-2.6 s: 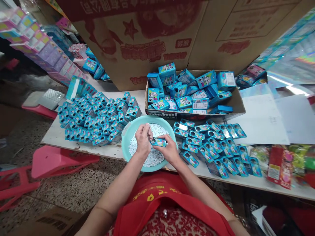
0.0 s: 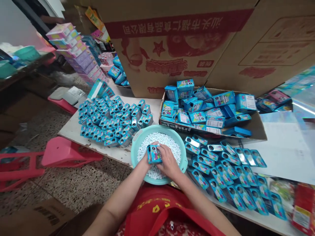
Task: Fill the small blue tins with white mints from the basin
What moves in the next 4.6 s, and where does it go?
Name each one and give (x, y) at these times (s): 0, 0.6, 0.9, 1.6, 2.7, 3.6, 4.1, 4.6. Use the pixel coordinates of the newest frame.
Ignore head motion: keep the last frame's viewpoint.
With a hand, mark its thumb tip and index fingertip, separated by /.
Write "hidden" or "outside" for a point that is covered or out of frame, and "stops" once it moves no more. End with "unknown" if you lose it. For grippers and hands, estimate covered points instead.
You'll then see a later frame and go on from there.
small blue tin: (154, 154) (167, 153) (164, 152) (166, 153) (166, 150) (172, 158) (180, 157) (170, 155)
left hand: (158, 142)/(158, 143) (155, 134)/(156, 137) (158, 134)/(158, 136) (160, 133)/(158, 137) (160, 133)/(160, 134) (153, 136)/(154, 139) (167, 150)/(165, 148) (157, 138)/(156, 142)
right hand: (157, 163)/(155, 148) (164, 158)/(166, 151) (163, 157)/(164, 151) (163, 156)/(164, 150) (164, 153)/(166, 148) (169, 162)/(171, 155) (177, 160)/(181, 153) (168, 159)/(170, 152)

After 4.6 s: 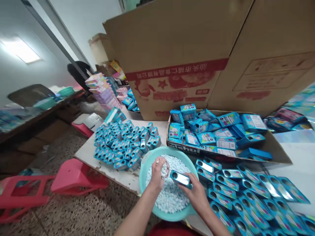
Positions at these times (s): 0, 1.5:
small blue tin: (181, 179) (175, 175)
left hand: (166, 159)/(165, 163) (172, 153)/(170, 156)
right hand: (179, 184)/(180, 176) (175, 179)/(177, 172)

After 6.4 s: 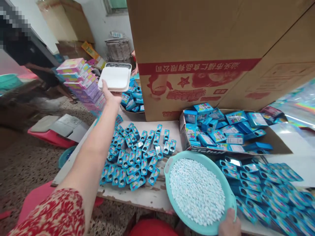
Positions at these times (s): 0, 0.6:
teal basin of white mints: (199, 191) (207, 191)
white digital scale: (115, 77) (187, 178)
left hand: (103, 79)/(112, 77) (173, 163)/(172, 158)
right hand: (229, 204)/(228, 205) outside/(254, 224)

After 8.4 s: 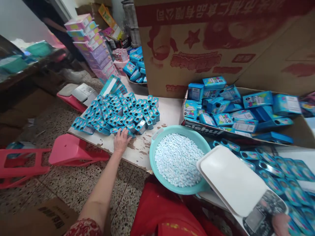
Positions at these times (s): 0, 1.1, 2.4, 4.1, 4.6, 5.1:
teal basin of white mints: (180, 159) (152, 148) (160, 152) stops
white digital scale: hidden outside (202, 178) (195, 163) stops
left hand: (132, 136)/(129, 131) (137, 140)/(134, 133) (195, 147)/(199, 142) (187, 167)/(179, 158) (189, 184)/(185, 171) (197, 192)/(202, 184)

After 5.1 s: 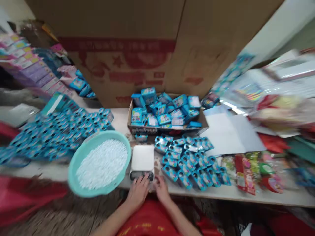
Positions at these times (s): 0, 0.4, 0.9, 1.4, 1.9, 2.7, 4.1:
left hand: (146, 187)/(151, 179) (145, 183)/(148, 177) (108, 168)/(101, 161) (110, 168)/(104, 163) (110, 169)/(105, 165) stops
right hand: (153, 181)/(153, 175) (154, 179)/(153, 174) (154, 179)/(156, 173) (153, 183)/(156, 177) (144, 187)/(144, 181) (146, 188)/(145, 181) (154, 190)/(158, 187)

